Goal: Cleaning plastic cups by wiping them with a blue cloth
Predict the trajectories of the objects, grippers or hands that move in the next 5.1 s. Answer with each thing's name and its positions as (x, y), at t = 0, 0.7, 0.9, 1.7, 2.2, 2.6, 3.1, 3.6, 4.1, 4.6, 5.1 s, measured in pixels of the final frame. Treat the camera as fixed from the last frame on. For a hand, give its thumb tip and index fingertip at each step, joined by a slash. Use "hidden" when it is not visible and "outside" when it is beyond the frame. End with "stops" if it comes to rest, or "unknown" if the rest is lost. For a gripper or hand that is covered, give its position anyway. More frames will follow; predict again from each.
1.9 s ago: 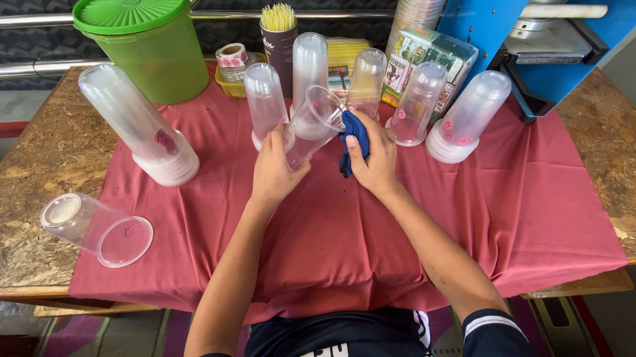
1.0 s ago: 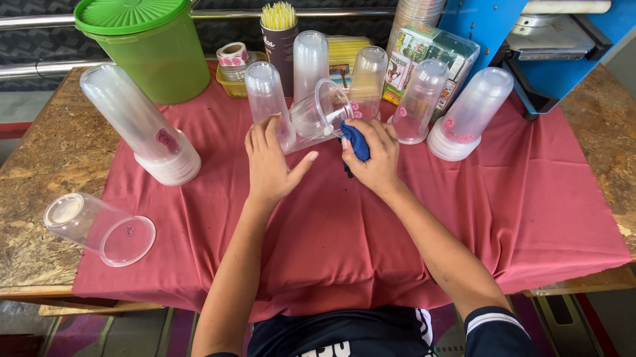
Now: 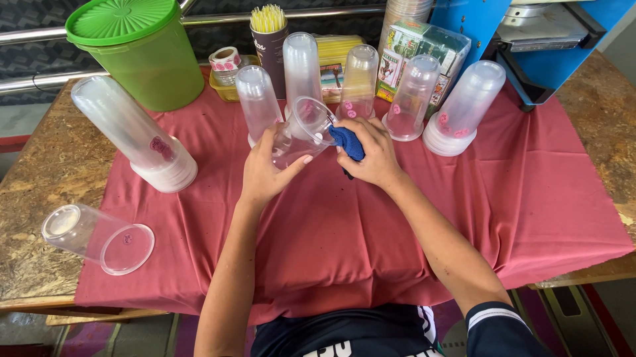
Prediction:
clear plastic cup with pink sticker: (301, 134) (295, 141) (292, 143) (298, 143) (297, 135) (301, 147) (300, 145) (300, 137) stops
blue cloth: (348, 144) (340, 153) (339, 153) (344, 150) (338, 153) (345, 148) (343, 149) stops
left hand: (311, 158)/(284, 126) (276, 144)/(278, 134) (284, 149)/(279, 144) (288, 146)/(281, 130) (317, 159)/(278, 125) (289, 144)/(293, 140) (288, 144)/(289, 138) (298, 145)/(285, 127) stops
right hand: (337, 147)/(334, 125) (330, 152)/(326, 138) (329, 154)/(324, 136) (333, 150)/(328, 133) (328, 153)/(323, 134) (335, 145)/(331, 125) (332, 148)/(328, 128) (330, 149)/(326, 129) (328, 147)/(326, 125) stops

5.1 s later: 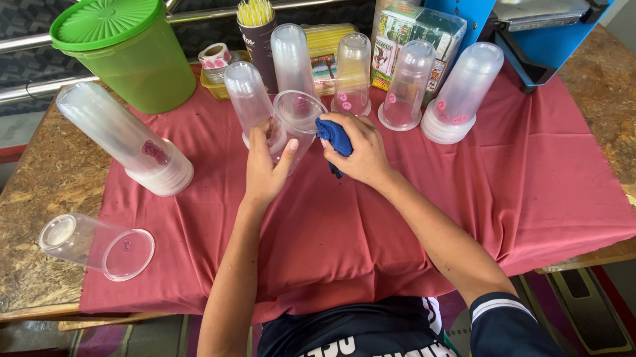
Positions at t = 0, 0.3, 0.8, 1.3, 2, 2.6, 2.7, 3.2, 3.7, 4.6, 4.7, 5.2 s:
clear plastic cup with pink sticker: (293, 129) (295, 131) (294, 130) (293, 131) (287, 132) (291, 139) (292, 139) (287, 144) (294, 147) (248, 136) (239, 135) (233, 135)
blue cloth: (335, 140) (337, 140) (339, 140) (335, 141) (336, 143) (322, 147) (323, 145) (324, 149) (325, 147) (307, 173) stops
left hand: (294, 142)/(276, 124) (295, 142)/(277, 125) (292, 140)/(275, 125) (289, 141)/(275, 128) (276, 136)/(274, 127) (273, 132)/(284, 129) (274, 131)/(286, 130) (272, 126)/(282, 118) (277, 133)/(283, 137) (219, 135)/(243, 120) (211, 143)/(230, 122) (203, 145)/(236, 131)
right hand: (323, 139)/(322, 118) (328, 136)/(323, 118) (328, 132)/(322, 112) (323, 139)/(320, 117) (324, 135)/(322, 113) (312, 152)/(310, 126) (313, 152)/(315, 122) (316, 149)/(310, 129) (317, 148)/(312, 128) (301, 188)/(298, 161) (300, 187)/(298, 164) (294, 182)/(292, 162)

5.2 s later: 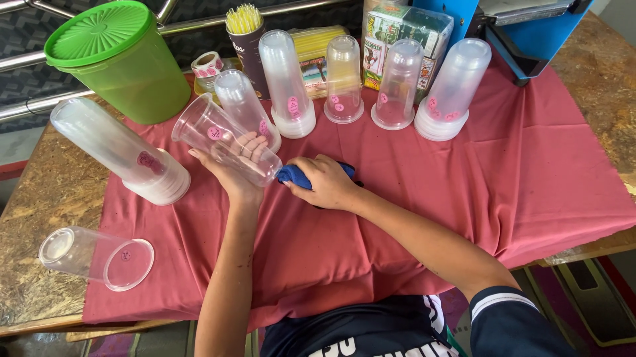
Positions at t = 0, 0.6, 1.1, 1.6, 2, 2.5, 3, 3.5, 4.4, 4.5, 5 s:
blue cloth: (302, 176) (302, 181) (301, 177) (303, 172) (346, 180) (333, 177) (317, 132) (304, 143) (320, 195) stops
right hand: (288, 186)/(285, 166) (283, 194)/(282, 175) (284, 188)/(283, 167) (288, 180)/(289, 158) (319, 142)/(316, 148) (321, 164)/(317, 151) (337, 111)/(334, 101) (326, 126)/(324, 115) (309, 148)/(308, 154) (307, 151)/(307, 155) (311, 175)/(310, 153)

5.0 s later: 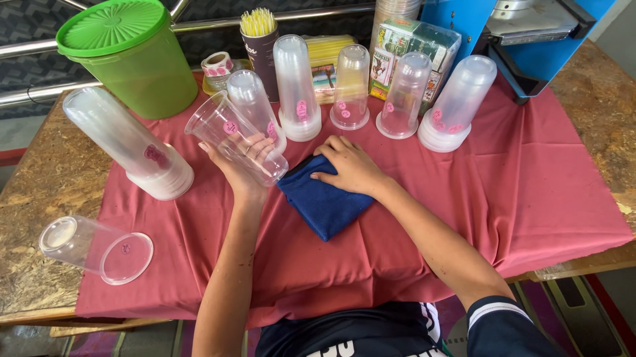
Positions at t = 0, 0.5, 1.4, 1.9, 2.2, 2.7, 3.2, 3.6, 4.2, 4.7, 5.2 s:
clear plastic cup with pink sticker: (236, 140) (238, 141) (299, 145) (304, 136) (309, 130) (311, 128) (309, 126) (295, 128) (287, 131) (282, 133) (288, 131)
left hand: (202, 146)/(237, 134) (202, 145)/(238, 133) (275, 153)/(279, 134) (285, 149)/(283, 119) (288, 149)/(281, 121) (287, 148)/(284, 126) (285, 147)/(286, 128) (275, 143)/(287, 132) (299, 156)/(288, 136) (315, 163)/(292, 145) (322, 166)/(297, 142)
right hand: (316, 177)/(315, 157) (322, 152)/(318, 137) (304, 175)/(305, 154) (313, 156)/(305, 143) (316, 155)/(309, 137) (314, 156)/(310, 137) (314, 157)/(316, 136) (307, 173)/(318, 125) (302, 181)/(311, 129) (303, 180)/(312, 127) (310, 181)/(314, 125)

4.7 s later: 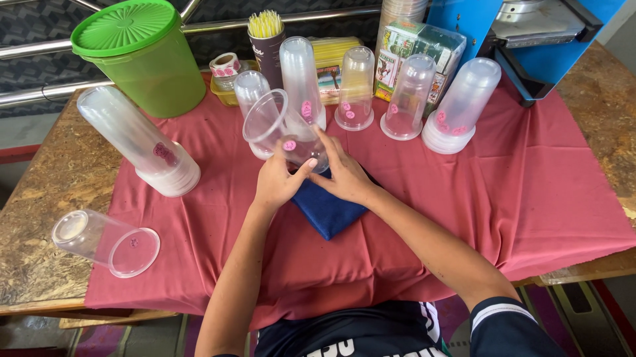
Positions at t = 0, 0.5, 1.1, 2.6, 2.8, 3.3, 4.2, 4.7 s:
clear plastic cup with pink sticker: (286, 133) (293, 131) (310, 127) (310, 113) (294, 125) (293, 148) (303, 129) (300, 125)
left hand: (318, 162)/(296, 145) (324, 166)/(300, 141) (321, 161)/(288, 132) (316, 157)/(286, 134) (321, 158)/(292, 136) (324, 162)/(307, 140) (289, 141)/(265, 121) (263, 138)/(262, 119)
right hand: (306, 178)/(315, 127) (313, 180)/(317, 124) (303, 184)/(309, 154) (303, 177)/(311, 141) (305, 174)/(314, 135) (312, 164)/(325, 113) (315, 150)/(336, 109) (321, 145)/(344, 105)

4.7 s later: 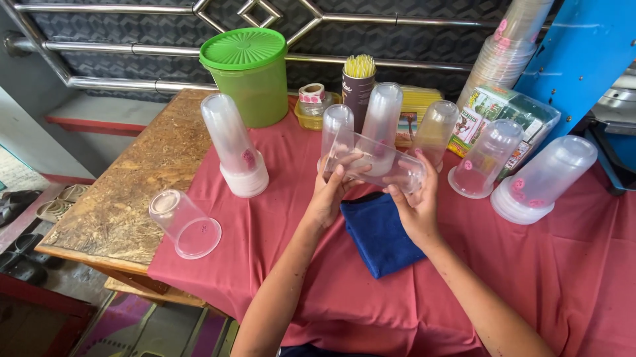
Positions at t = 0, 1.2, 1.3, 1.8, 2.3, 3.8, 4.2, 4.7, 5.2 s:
clear plastic cup with pink sticker: (372, 162) (223, 85) (218, 90) (224, 132) (230, 135) stops
clear plastic cup with two pink stickers: (433, 135) (433, 135) (433, 135) (433, 135) (433, 135) (439, 141) (431, 144) (422, 157) (417, 172)
left hand: (340, 166)/(341, 149) (266, 168)/(203, 171) (264, 167)/(202, 171) (269, 172)/(203, 169) (270, 172)/(205, 168) (270, 175)/(215, 168) (282, 171)/(220, 165) (412, 212)/(383, 151) (400, 213)/(375, 164)
right hand: (392, 185)/(423, 153) (223, 93)/(247, 41) (216, 96)/(232, 44) (216, 134)/(216, 88) (223, 141)/(230, 101) (420, 155)/(465, 137) (417, 158)/(455, 141) (417, 167)/(434, 151) (421, 166)/(416, 168)

